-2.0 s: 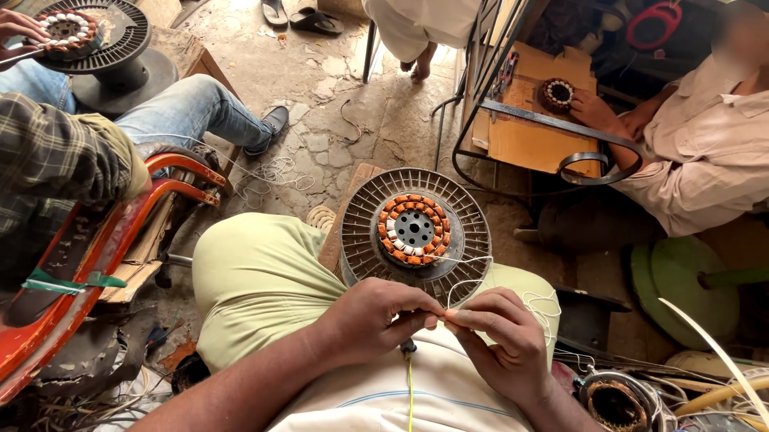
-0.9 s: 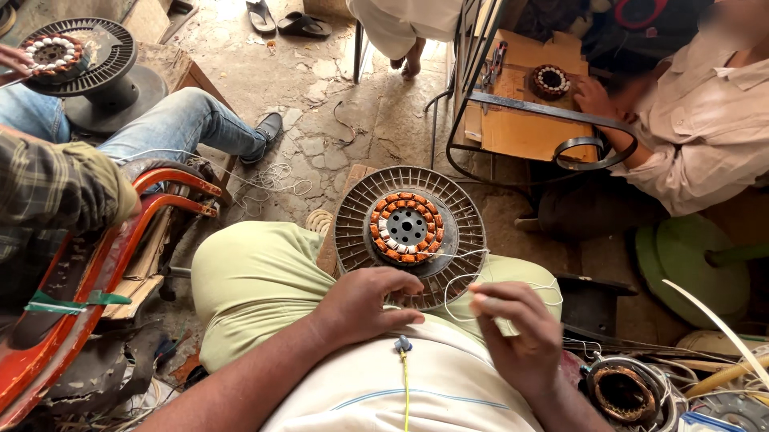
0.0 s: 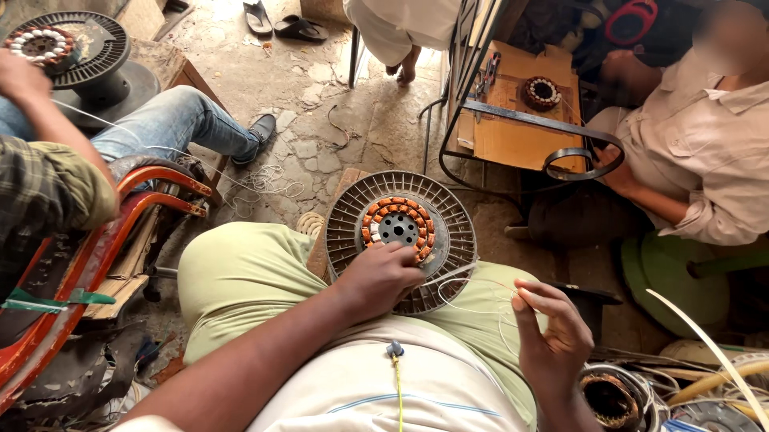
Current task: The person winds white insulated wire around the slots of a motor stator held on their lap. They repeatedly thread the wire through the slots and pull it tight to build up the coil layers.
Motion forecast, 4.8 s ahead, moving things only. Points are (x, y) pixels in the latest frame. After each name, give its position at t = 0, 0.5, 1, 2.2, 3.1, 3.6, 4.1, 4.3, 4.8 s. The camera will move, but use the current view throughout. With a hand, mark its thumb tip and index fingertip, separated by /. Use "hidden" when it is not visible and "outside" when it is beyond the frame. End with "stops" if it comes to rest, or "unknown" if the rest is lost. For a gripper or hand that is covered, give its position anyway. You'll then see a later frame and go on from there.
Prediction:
white insulated wire: (454, 280) (427, 292) (425, 292) (426, 292) (428, 292) (415, 290) (411, 305) (432, 312) (460, 308)
left hand: (413, 286)/(418, 284) (393, 293)/(394, 287) (391, 291)/(392, 285) (391, 292)/(392, 284) (392, 291)/(394, 283) (391, 294)/(394, 284) (386, 301)/(389, 293) stops
right hand: (515, 300)/(520, 295) (451, 242)/(454, 235) (436, 232)/(441, 233) (427, 216)/(431, 212) (400, 230)/(402, 222) (409, 270)/(408, 249) (429, 330)/(428, 310) (475, 341)/(470, 319) (528, 335)/(524, 311)

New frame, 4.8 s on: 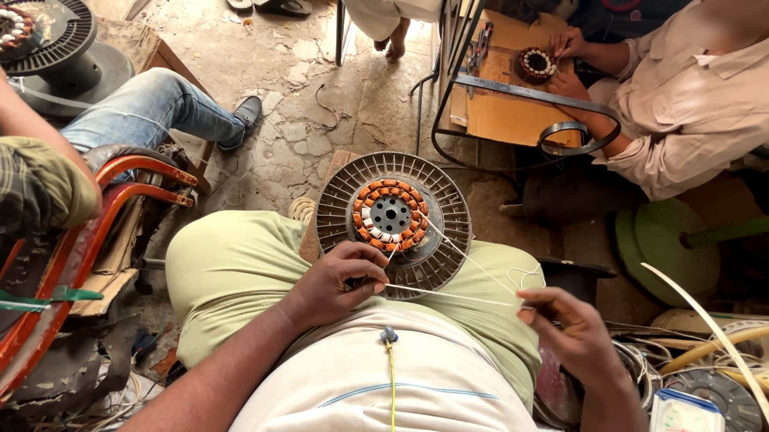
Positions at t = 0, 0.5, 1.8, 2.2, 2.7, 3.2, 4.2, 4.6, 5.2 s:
white insulated wire: (457, 296) (477, 210) (441, 227) (444, 227) (402, 267) (408, 300) (513, 292) (475, 276) (446, 255)
left hand: (382, 292)/(385, 283) (399, 207)/(401, 202) (400, 286)/(409, 270) (380, 302)/(388, 297) (356, 300)/(367, 300) (174, 254)/(187, 245) (168, 338)/(180, 343) (204, 281)/(197, 264) (424, 294)/(433, 278)
right hand: (525, 320)/(521, 297) (537, 210)/(531, 201) (410, 286)/(408, 277) (395, 315)/(383, 272) (395, 308)/(398, 299) (465, 322)/(464, 310) (621, 353)/(624, 347) (585, 300)/(584, 288) (431, 282)/(429, 270)

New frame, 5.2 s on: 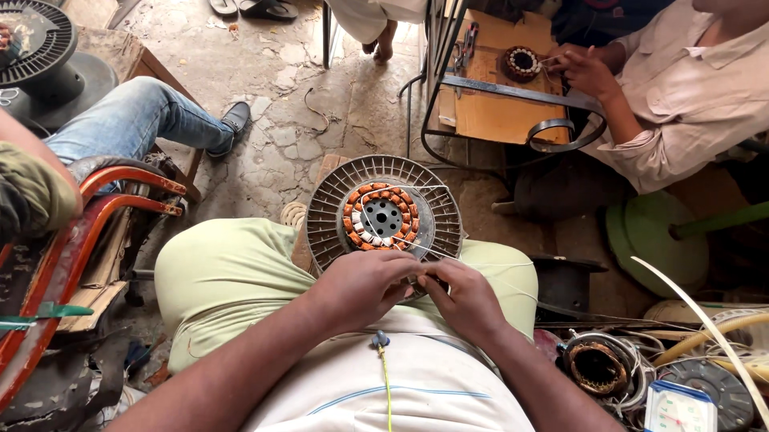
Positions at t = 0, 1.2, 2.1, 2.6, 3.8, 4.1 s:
white insulated wire: (435, 253) (259, 280) (456, 301) (470, 301) (481, 236) (431, 246)
left hand: (413, 293)/(422, 277) (136, 331)/(131, 329) (363, 316)/(359, 310) (349, 328)/(347, 320) (372, 288)/(372, 258) (385, 245)/(387, 211)

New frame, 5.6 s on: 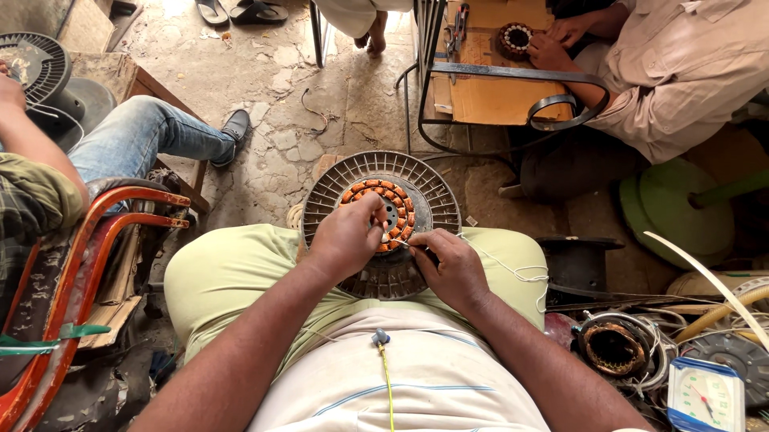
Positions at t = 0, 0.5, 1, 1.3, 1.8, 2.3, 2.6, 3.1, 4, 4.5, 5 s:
white insulated wire: (481, 252) (409, 251) (406, 266) (403, 261) (389, 254) (381, 258) (381, 256) (387, 254) (439, 250) (436, 260) (431, 248)
left hand: (380, 226)/(378, 219) (383, 224)/(383, 217) (385, 230)/(389, 212) (392, 266)/(381, 219) (393, 258)/(369, 172) (383, 260)/(375, 172) (381, 261)/(376, 174) (390, 261)/(369, 187) (313, 313)/(305, 279) (305, 338)/(299, 336) (370, 299)/(367, 295)
right hand: (412, 251)/(413, 242) (415, 257)/(411, 250) (430, 293)/(426, 285) (416, 275)/(413, 275) (413, 262)/(405, 263) (401, 271)/(395, 271) (401, 274)/(394, 275) (401, 280)/(392, 280) (532, 217)/(539, 206) (424, 312)/(418, 305) (406, 307)/(387, 271)

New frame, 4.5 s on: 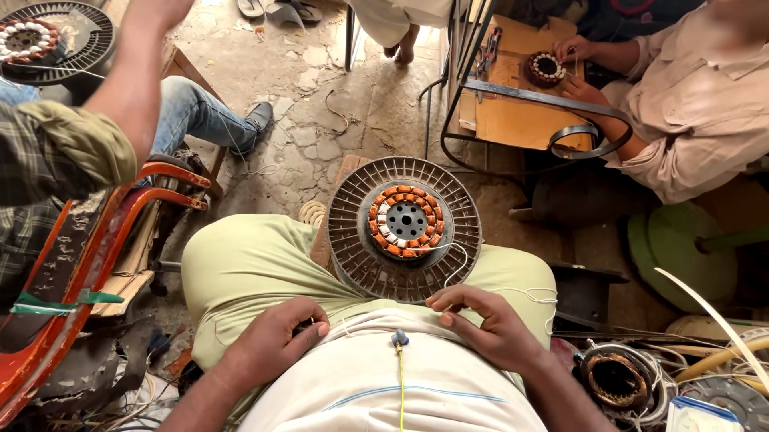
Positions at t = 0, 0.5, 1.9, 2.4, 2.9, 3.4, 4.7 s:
left hand: (325, 329)/(318, 326) (402, 299)/(397, 295) (441, 288)/(441, 283) (442, 303)/(441, 293) (428, 298)/(425, 290) (429, 300)/(427, 291) (435, 304)/(431, 300)
right hand: (446, 318)/(439, 311) (436, 311)/(417, 274) (483, 299)/(487, 286) (468, 315)/(472, 301) (470, 312)/(474, 303) (462, 327)/(467, 316) (458, 325)/(466, 311)

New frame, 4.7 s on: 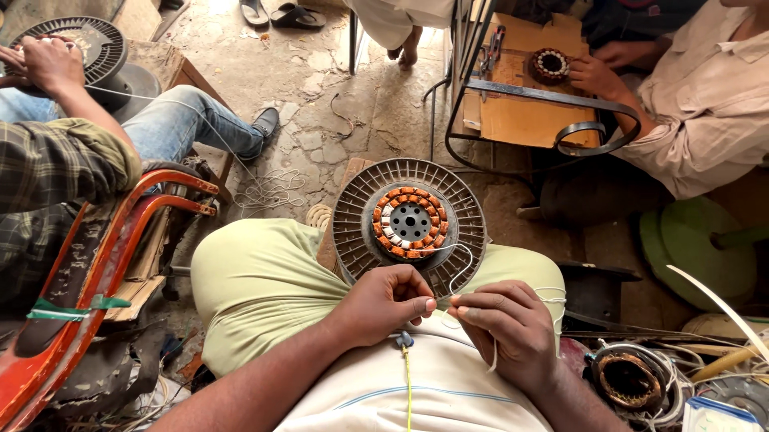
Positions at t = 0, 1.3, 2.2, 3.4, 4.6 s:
white insulated wire: (457, 277) (394, 261) (379, 268) stops
left hand: (433, 303)/(429, 300) (387, 298)/(389, 289) (361, 302)/(363, 299) stops
right hand: (455, 323)/(463, 309) (517, 294)/(526, 289) (422, 242)/(422, 239) (420, 228)/(425, 222) (423, 235)/(428, 229)

